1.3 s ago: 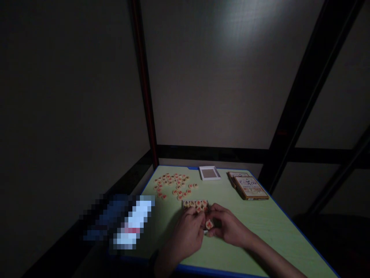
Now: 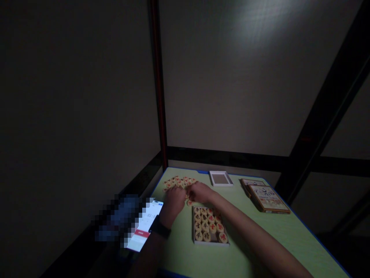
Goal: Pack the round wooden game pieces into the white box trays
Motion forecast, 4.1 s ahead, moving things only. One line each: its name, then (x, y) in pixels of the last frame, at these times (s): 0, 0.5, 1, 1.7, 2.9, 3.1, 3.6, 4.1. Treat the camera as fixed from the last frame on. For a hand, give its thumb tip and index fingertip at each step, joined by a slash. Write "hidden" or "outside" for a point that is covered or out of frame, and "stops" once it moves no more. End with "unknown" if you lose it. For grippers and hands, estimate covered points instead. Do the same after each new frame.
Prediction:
round wooden piece, red character: hidden hidden (186, 187) (197, 196) (214, 208) (212, 213) (215, 228) (216, 232)
round wooden piece, red character: hidden hidden hidden (179, 196) (204, 207) (207, 212) hidden hidden
left hand: (184, 197)/(184, 197) (173, 198)/(175, 196) (172, 198)/(176, 199) (175, 202)/(179, 203) (205, 210)/(202, 201) (209, 219)/(201, 210) (206, 215)/(199, 213) (199, 212)/(196, 215)
right hand: (193, 197)/(189, 198) (192, 195)/(187, 194) (192, 193)/(188, 192) (201, 199)/(197, 200) (214, 212)/(209, 204) (211, 219)/(205, 213) (215, 234)/(209, 229) (212, 247)/(212, 237)

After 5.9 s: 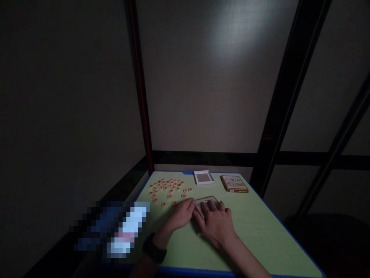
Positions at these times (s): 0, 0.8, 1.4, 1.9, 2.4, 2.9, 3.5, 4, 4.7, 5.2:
printed Chinese chess box lid: (208, 214) (208, 216) (208, 218) (212, 218) (239, 216) (237, 217) (244, 210) (237, 182) stops
printed Chinese chess box lid: (234, 183) (234, 183) (234, 183) (236, 180) (230, 170) (218, 167) (223, 170) (223, 202) (216, 212) (241, 206)
white box tray with brown bottom: (203, 177) (203, 177) (203, 177) (203, 177) (203, 177) (201, 175) (203, 176) (204, 217) stops
right hand: (194, 212)/(202, 207) (209, 222)/(207, 207) (212, 222)/(209, 208) (227, 187)/(232, 180) (228, 177)/(228, 175) (213, 183)/(214, 179) (237, 224)/(231, 208) (233, 189)/(230, 184) (230, 260)/(218, 218) (255, 238)/(241, 209)

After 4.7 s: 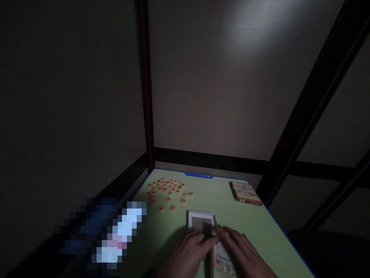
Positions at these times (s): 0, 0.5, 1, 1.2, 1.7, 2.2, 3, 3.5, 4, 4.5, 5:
printed Chinese chess box lid: (226, 257) (255, 238) (231, 212) stops
left hand: (203, 258)/(220, 238) (197, 200)/(197, 201) (184, 191)/(186, 187) (181, 202)/(182, 191) (174, 198)/(169, 188) (181, 207)/(176, 195) (180, 209)/(174, 197) (175, 207)/(171, 195) (176, 210)/(179, 211) (177, 213)/(178, 216) (177, 213)/(179, 217)
right hand: outside/(219, 232) (260, 260)/(245, 223) unknown

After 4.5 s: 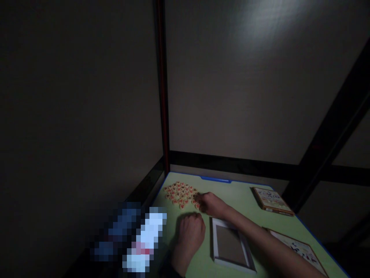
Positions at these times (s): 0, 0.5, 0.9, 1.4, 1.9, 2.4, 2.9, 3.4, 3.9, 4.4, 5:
round wooden piece, black character: hidden hidden hidden hidden hidden (169, 180) (194, 193) (228, 212) (220, 221) (212, 220) (212, 222)
left hand: (198, 221)/(199, 224) (199, 220)/(200, 224) (199, 222)/(201, 223) (200, 224)/(202, 223) (201, 225)/(202, 224) (200, 224)/(202, 225) (205, 212)/(212, 212) (215, 226)/(215, 220) (214, 225)/(215, 224) (212, 226)/(212, 224) (212, 222)/(215, 225)
right hand: (204, 207)/(199, 208) (196, 196)/(195, 197) (192, 195)/(192, 194) (186, 190)/(180, 191) (172, 187)/(167, 187) (171, 186)/(169, 185) (219, 222)/(217, 224) (229, 219)/(222, 209) (225, 225)/(216, 222) (217, 227)/(208, 219) (219, 227)/(210, 221)

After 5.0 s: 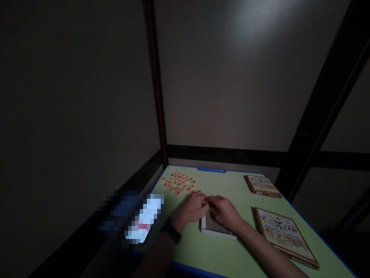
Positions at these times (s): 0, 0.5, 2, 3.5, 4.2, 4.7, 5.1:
left hand: (205, 204)/(208, 207) (202, 199)/(205, 200) (174, 179)/(174, 177) (186, 198)/(191, 199) (187, 205)/(187, 205) (186, 200)/(187, 195) (183, 200)/(188, 195)
right hand: (212, 208)/(204, 204) (214, 210)/(206, 202) (215, 204)/(208, 204) (216, 198)/(209, 196) (207, 187)/(202, 188) (184, 176)/(182, 175) (182, 177)/(180, 175)

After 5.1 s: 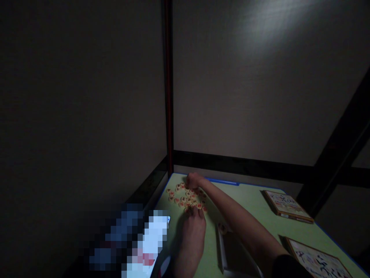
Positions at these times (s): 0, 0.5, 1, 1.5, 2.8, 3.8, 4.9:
round wooden game piece: hidden hidden hidden (180, 183) (240, 218) (228, 231) (230, 232)
round wooden game piece: hidden hidden hidden hidden (230, 215) (224, 231) hidden
left hand: (193, 220)/(198, 212) (196, 220)/(198, 215) (199, 225)/(202, 218) (199, 224)/(201, 215) (235, 205)/(230, 213) (218, 230)/(222, 224) (221, 216)/(222, 219)
right hand: (189, 188)/(187, 186) (189, 188)/(188, 184) (188, 186)/(185, 183) (182, 186)/(178, 185) (240, 220)/(234, 213) (233, 235)/(224, 229) (230, 206)/(225, 206)

